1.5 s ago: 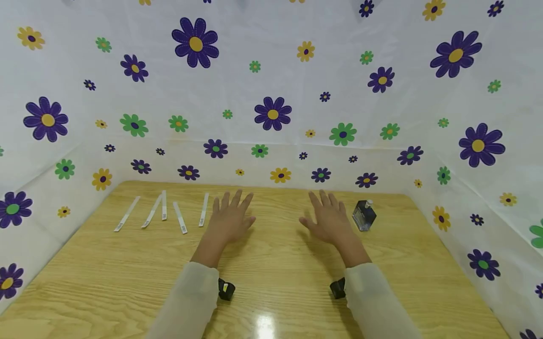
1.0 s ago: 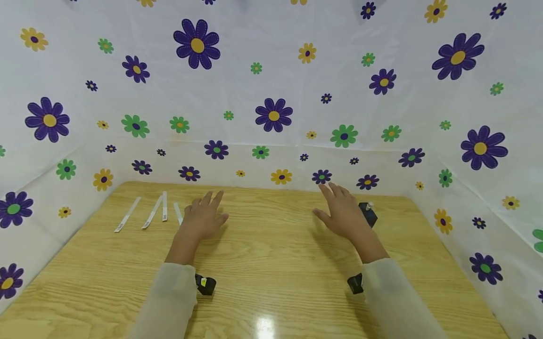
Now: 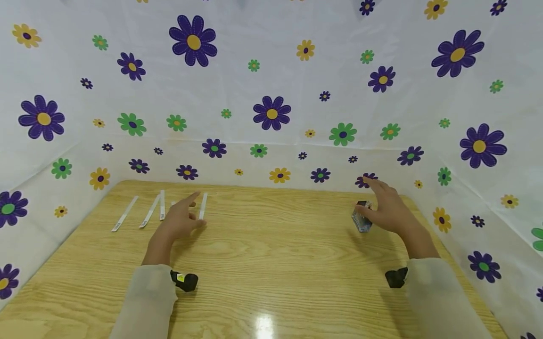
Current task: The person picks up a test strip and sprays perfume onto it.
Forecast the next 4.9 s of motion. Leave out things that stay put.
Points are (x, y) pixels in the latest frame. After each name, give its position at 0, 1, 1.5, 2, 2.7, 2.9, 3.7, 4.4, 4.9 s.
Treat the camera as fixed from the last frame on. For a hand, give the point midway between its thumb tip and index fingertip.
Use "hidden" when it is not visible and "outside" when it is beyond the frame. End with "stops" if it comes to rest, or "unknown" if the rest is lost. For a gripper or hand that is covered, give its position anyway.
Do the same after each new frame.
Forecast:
dark glass perfume bottle: (362, 218) (362, 216) (361, 216) (358, 216) (355, 201) (354, 198) (358, 193) (348, 194) (339, 197)
white paper test strip: (203, 206) (203, 206) (202, 208) (202, 207) (202, 207) (202, 207) (204, 207) (213, 204) (243, 204)
left hand: (206, 205) (206, 214) (206, 214) (205, 214) (205, 215) (206, 215) (206, 214) (215, 208) (243, 207)
right hand: (358, 192) (361, 210) (360, 210) (360, 207) (355, 196) (355, 192) (365, 179) (344, 178) (333, 189)

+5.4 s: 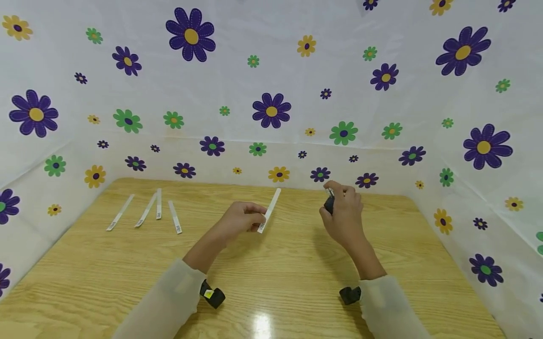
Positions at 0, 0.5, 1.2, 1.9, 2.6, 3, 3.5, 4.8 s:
dark glass perfume bottle: (329, 203) (314, 210) (311, 211) (311, 212) (311, 212) (321, 207) (326, 204) (328, 203)
white paper test strip: (269, 211) (282, 218) (287, 224) (287, 225) (288, 224) (286, 221) (296, 215) (298, 212)
left hand: (268, 214) (280, 221) (284, 227) (285, 229) (285, 228) (285, 225) (296, 216) (292, 212)
right hand: (324, 195) (310, 203) (309, 204) (308, 205) (309, 206) (318, 200) (322, 197) (323, 196)

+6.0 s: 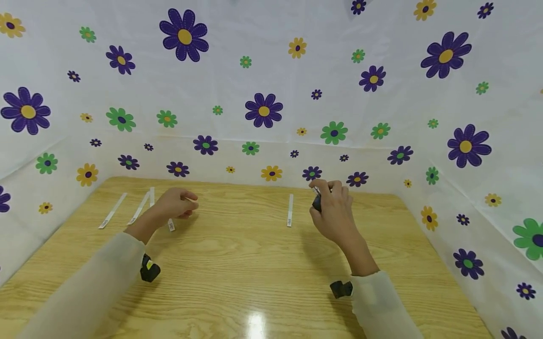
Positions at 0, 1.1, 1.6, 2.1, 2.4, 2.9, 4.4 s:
white paper test strip: (171, 224) (171, 224) (170, 214) (171, 212) (182, 208) (196, 206) (267, 210)
left hand: (203, 201) (175, 216) (178, 216) (179, 213) (180, 211) (197, 210) (264, 216)

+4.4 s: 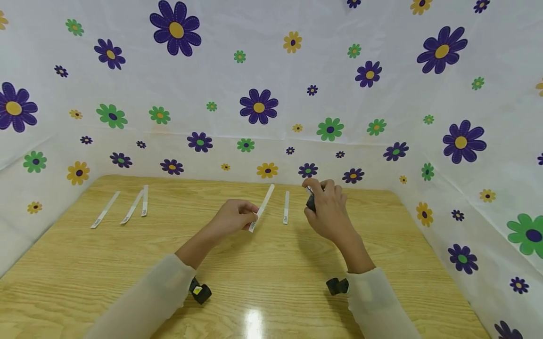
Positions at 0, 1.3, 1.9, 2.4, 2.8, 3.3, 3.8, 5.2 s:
white paper test strip: (262, 208) (287, 213) (287, 216) (286, 216) (287, 216) (286, 216) (282, 213) (274, 205)
left hand: (260, 214) (284, 219) (285, 221) (285, 222) (285, 222) (285, 222) (281, 219) (276, 207)

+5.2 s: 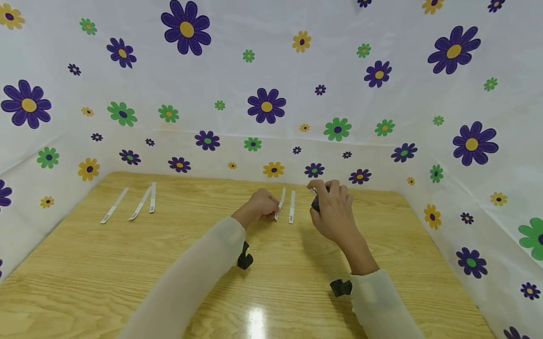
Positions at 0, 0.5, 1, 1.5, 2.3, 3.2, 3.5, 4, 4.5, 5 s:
white paper test strip: (153, 198) (153, 198) (153, 198) (153, 198) (153, 198) (153, 198) (154, 195) (155, 194) (160, 191) (183, 188)
left hand: (282, 206) (281, 208) (276, 208) (258, 203) (196, 197) (159, 202) (161, 202) (160, 199) (166, 196) (186, 191)

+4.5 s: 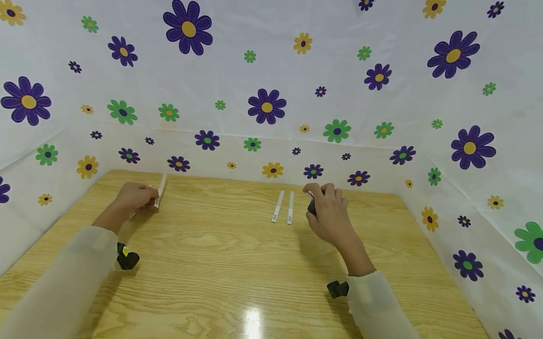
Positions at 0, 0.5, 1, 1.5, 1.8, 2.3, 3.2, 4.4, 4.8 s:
white paper test strip: (160, 190) (183, 188) (209, 185) (235, 189) (249, 194) (268, 204) (276, 216) (278, 221) (277, 221)
left hand: (165, 195) (186, 190) (210, 188) (235, 194) (248, 200) (265, 211) (274, 222) stops

